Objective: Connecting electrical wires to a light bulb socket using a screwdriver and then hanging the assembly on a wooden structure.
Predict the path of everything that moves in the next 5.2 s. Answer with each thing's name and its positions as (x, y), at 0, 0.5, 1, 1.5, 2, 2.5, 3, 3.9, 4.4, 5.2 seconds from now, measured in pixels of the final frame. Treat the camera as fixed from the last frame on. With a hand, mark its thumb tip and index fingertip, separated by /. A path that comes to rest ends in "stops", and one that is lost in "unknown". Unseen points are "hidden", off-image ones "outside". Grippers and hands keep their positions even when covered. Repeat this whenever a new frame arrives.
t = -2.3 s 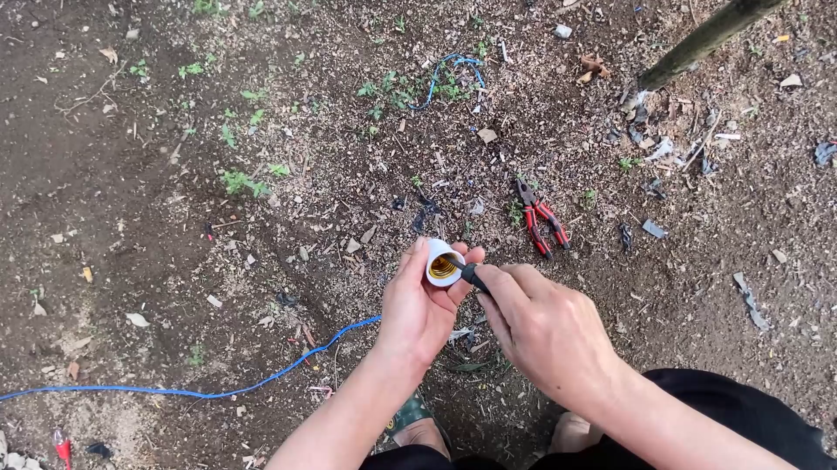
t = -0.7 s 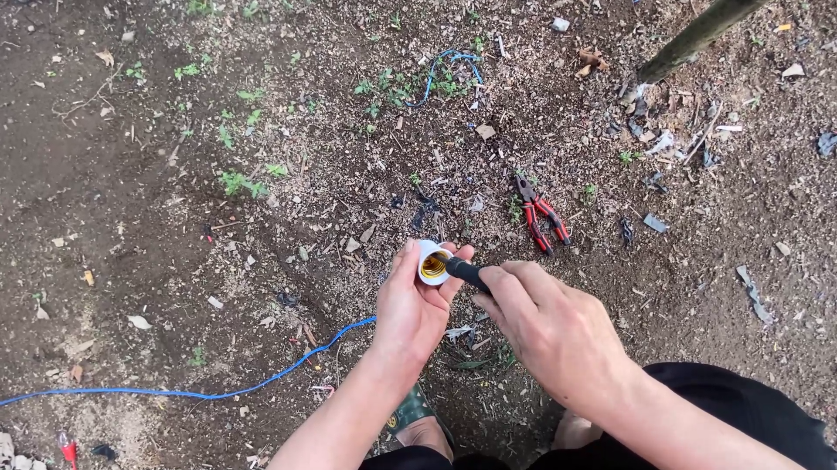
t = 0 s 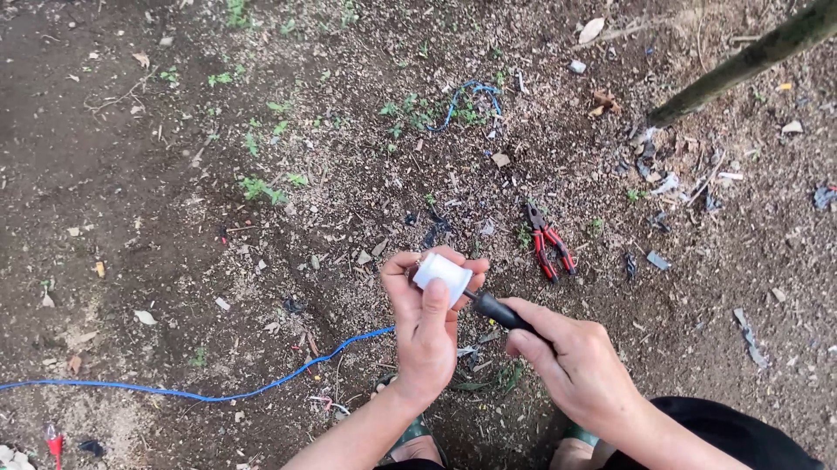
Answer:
white light bulb socket: (442, 278) (463, 294) (464, 295) (457, 275) (471, 283) (469, 282) (480, 288) (505, 311) (512, 325) (492, 295)
black-handled screwdriver: (497, 311) (517, 326) (514, 331) (533, 310) (540, 311) (536, 322) (511, 318) (560, 330) (580, 327) (552, 310)
left hand: (439, 282)/(425, 263) (465, 305)/(453, 283) (466, 302)/(456, 280) (433, 257)/(449, 256) (449, 262)/(461, 258) (449, 260)/(463, 258) (461, 268)/(480, 257) (522, 340)/(484, 293) (528, 359)/(494, 307) (513, 315)/(484, 276)
right hand: (514, 337)/(499, 299) (521, 350)/(516, 304) (519, 347)/(497, 341) (538, 332)/(529, 301) (544, 337)/(541, 298) (535, 343)/(532, 305) (511, 337)/(519, 300) (538, 340)/(545, 307) (556, 329)/(569, 301) (539, 329)/(536, 311)

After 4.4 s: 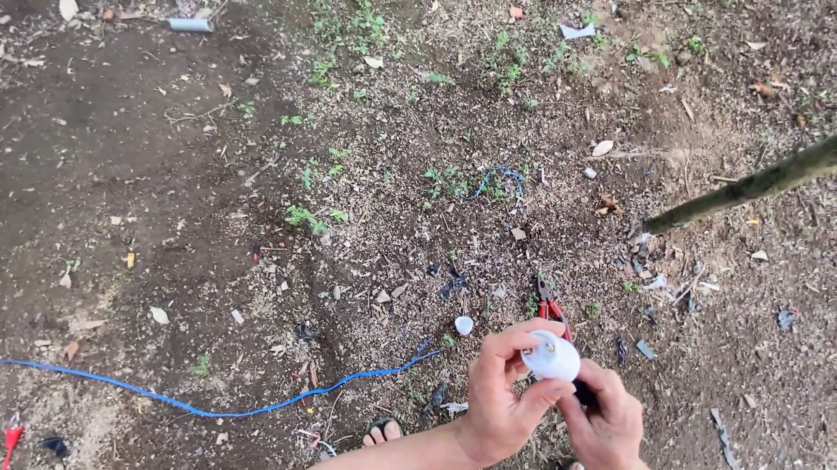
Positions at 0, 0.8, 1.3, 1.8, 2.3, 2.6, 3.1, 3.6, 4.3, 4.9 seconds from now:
white light bulb socket: (552, 356) (531, 333) (536, 337) (544, 366) (550, 370) (548, 368) (548, 378) (543, 365) (493, 316) (497, 326)
black-handled screwdriver: (582, 390) (562, 368) (610, 364) (597, 385) (594, 390) (611, 393) (590, 392) (616, 377) (583, 370) (528, 359)
left hand: (565, 386)/(537, 340) (548, 353)/(526, 316) (551, 357)/(538, 320) (546, 382)/(563, 351) (552, 380)/(571, 354) (559, 376)/(569, 346) (554, 390)/(573, 351) (573, 396)/(560, 325) (486, 304)/(492, 294) (493, 315)/(497, 301)
right hand: (560, 389)/(574, 364) (549, 383)/(547, 368) (600, 372)/(610, 366) (562, 386)/(560, 365) (565, 394)/(563, 375) (569, 386)/(568, 373) (558, 383)/(561, 376) (578, 372)/(577, 364) (569, 390)/(570, 337) (529, 376)/(535, 345)

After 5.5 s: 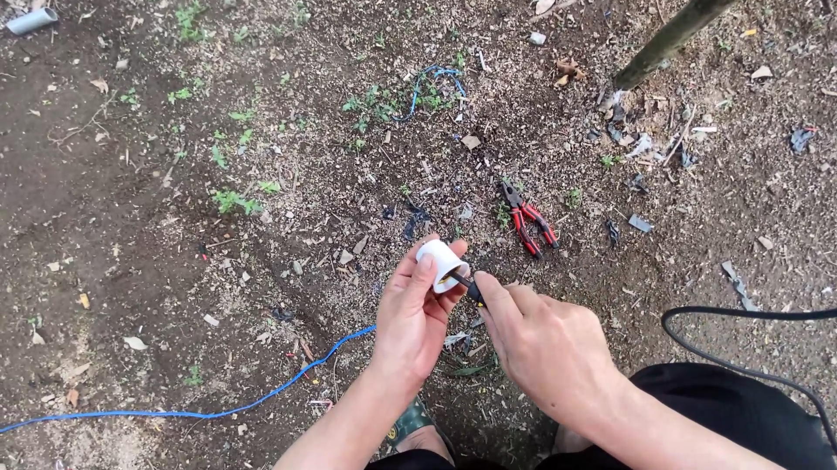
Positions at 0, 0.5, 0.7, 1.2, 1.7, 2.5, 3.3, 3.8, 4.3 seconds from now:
white light bulb socket: (442, 265) (435, 260) (429, 259) (424, 259) (422, 274) (424, 286) (418, 262) (404, 266) (375, 290)
black-handled screwdriver: (475, 290) (459, 275) (461, 290) (463, 294) (464, 299) (475, 309) (467, 302) (535, 159) (461, 292)
left hand: (431, 259)/(436, 237) (434, 263)/(427, 235) (430, 266)/(416, 234) (427, 272)/(412, 233) (432, 293)/(413, 247) (431, 313)/(416, 255) (416, 267)/(413, 231) (401, 265)/(397, 252) (372, 287)/(369, 277)
right hand: (482, 310)/(483, 273) (486, 314)/(468, 271) (464, 310)/(466, 268) (470, 300)/(447, 284) (468, 317)/(457, 274) (467, 326)/(455, 289) (467, 310)/(463, 329) (517, 180)/(521, 166) (438, 304)/(440, 297)

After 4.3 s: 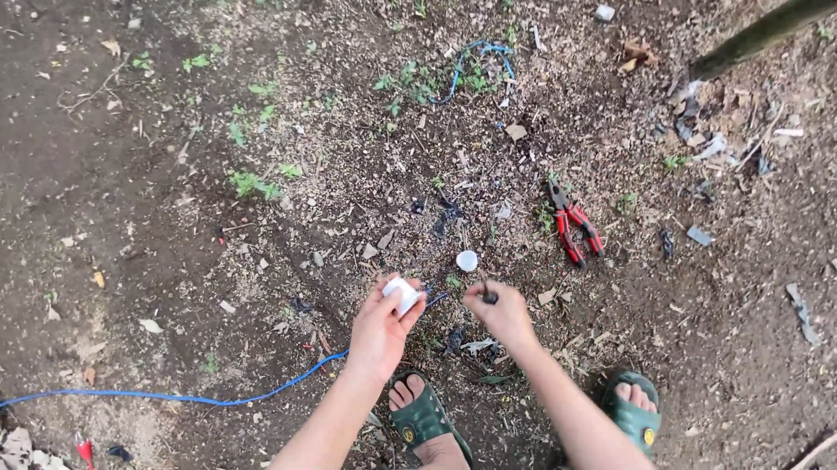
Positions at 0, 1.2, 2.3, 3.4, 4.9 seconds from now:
white light bulb socket: (402, 295) (411, 277) stops
black-handled screwdriver: (489, 295) (522, 346) (514, 375) (502, 362) (482, 360)
small white socket cap: (467, 261) (466, 263) (459, 313) (468, 317) (457, 340)
long blue electrical wire: (225, 402) (287, 381) (318, 402) (310, 408) (285, 416)
left hand: (397, 290)/(395, 278) (454, 273)/(469, 256) (460, 332)/(463, 306) (471, 349)/(472, 331) (450, 324)/(462, 323)
right hand: (464, 306)/(467, 299) (499, 330)/(498, 320) (497, 352)/(503, 351) (480, 362)/(492, 330) (462, 363)/(462, 346)

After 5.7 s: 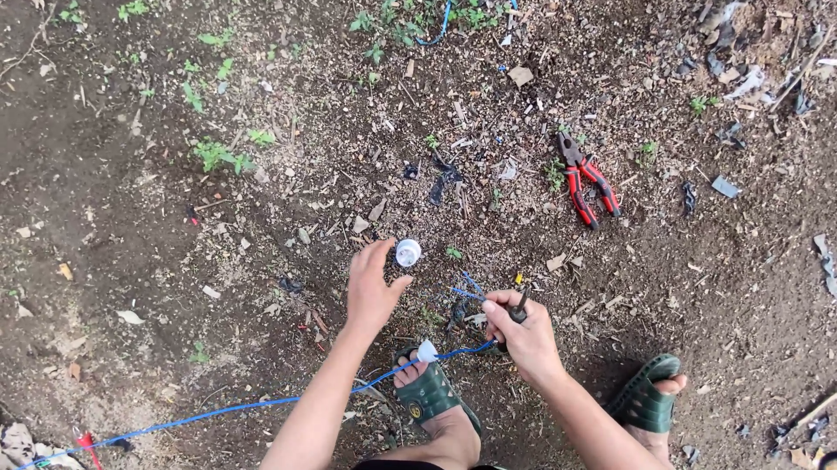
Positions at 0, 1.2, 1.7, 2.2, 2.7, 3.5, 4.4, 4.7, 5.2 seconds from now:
white light bulb socket: (407, 252) (452, 325) (459, 345) (452, 331) (452, 334) hidden hidden (447, 330) hidden
black-handled screwdriver: (518, 312) (536, 325) (519, 324) (508, 323) (522, 331) (515, 337) (500, 326) (497, 326) (502, 342)
small white socket cap: (426, 351) hidden hidden (373, 343) (365, 334) (322, 305) stops
long blue electrical wire: (275, 402) (272, 379) (270, 387) (264, 385) (266, 390) (259, 376) stops
left hand: (411, 279)/(392, 239) (453, 344)/(462, 308) (456, 366)/(484, 327) (462, 351)/(476, 321) (453, 354)/(469, 328) (452, 341)/(460, 314) (447, 327)/(445, 315) (446, 338)/(448, 314) (444, 319)/(445, 330)
right hand: (486, 308)/(482, 304) (497, 314)/(501, 318) (482, 328)/(478, 310) (514, 341)/(494, 296) (518, 345)/(523, 318) (507, 346)/(516, 333) (492, 342)/(522, 335) (494, 335)/(507, 313) (496, 352)/(493, 337)

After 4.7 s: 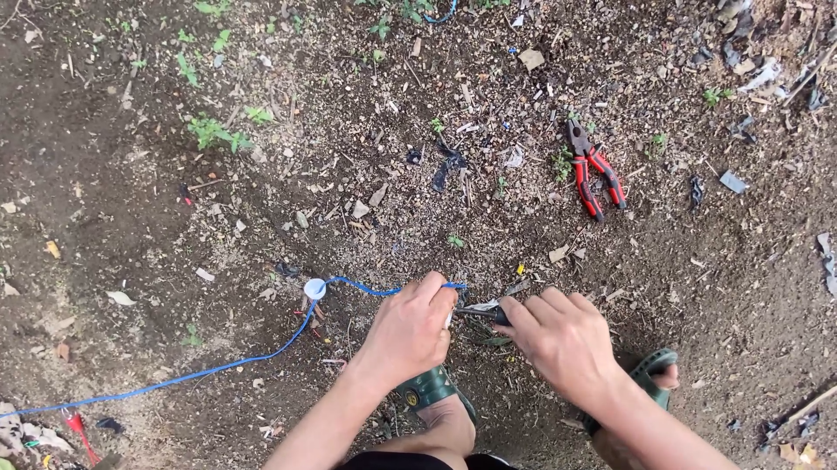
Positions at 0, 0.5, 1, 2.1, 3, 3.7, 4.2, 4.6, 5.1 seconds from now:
black-handled screwdriver: (498, 315) (502, 331) (490, 325) (501, 327) (524, 321) (524, 323) (522, 323) (522, 323) (519, 336)
long blue electrical wire: (255, 358) (254, 357) (251, 359) (256, 356) (259, 344) stops
left hand: (445, 326)/(448, 302) (444, 306)/(445, 317) (445, 314)/(445, 310) (452, 308)/(450, 307) (457, 289)/(455, 311) (455, 288)/(455, 312) (455, 286)/(456, 308) (457, 287)/(456, 308) (452, 293)/(459, 295)
right hand: (495, 324)/(509, 302) (496, 341)/(493, 326) (494, 339)/(500, 310) (505, 343)/(505, 309) (517, 334)/(539, 322) (522, 335)/(531, 310) (522, 336)/(525, 309) (524, 339)/(527, 305) (517, 349)/(519, 321)

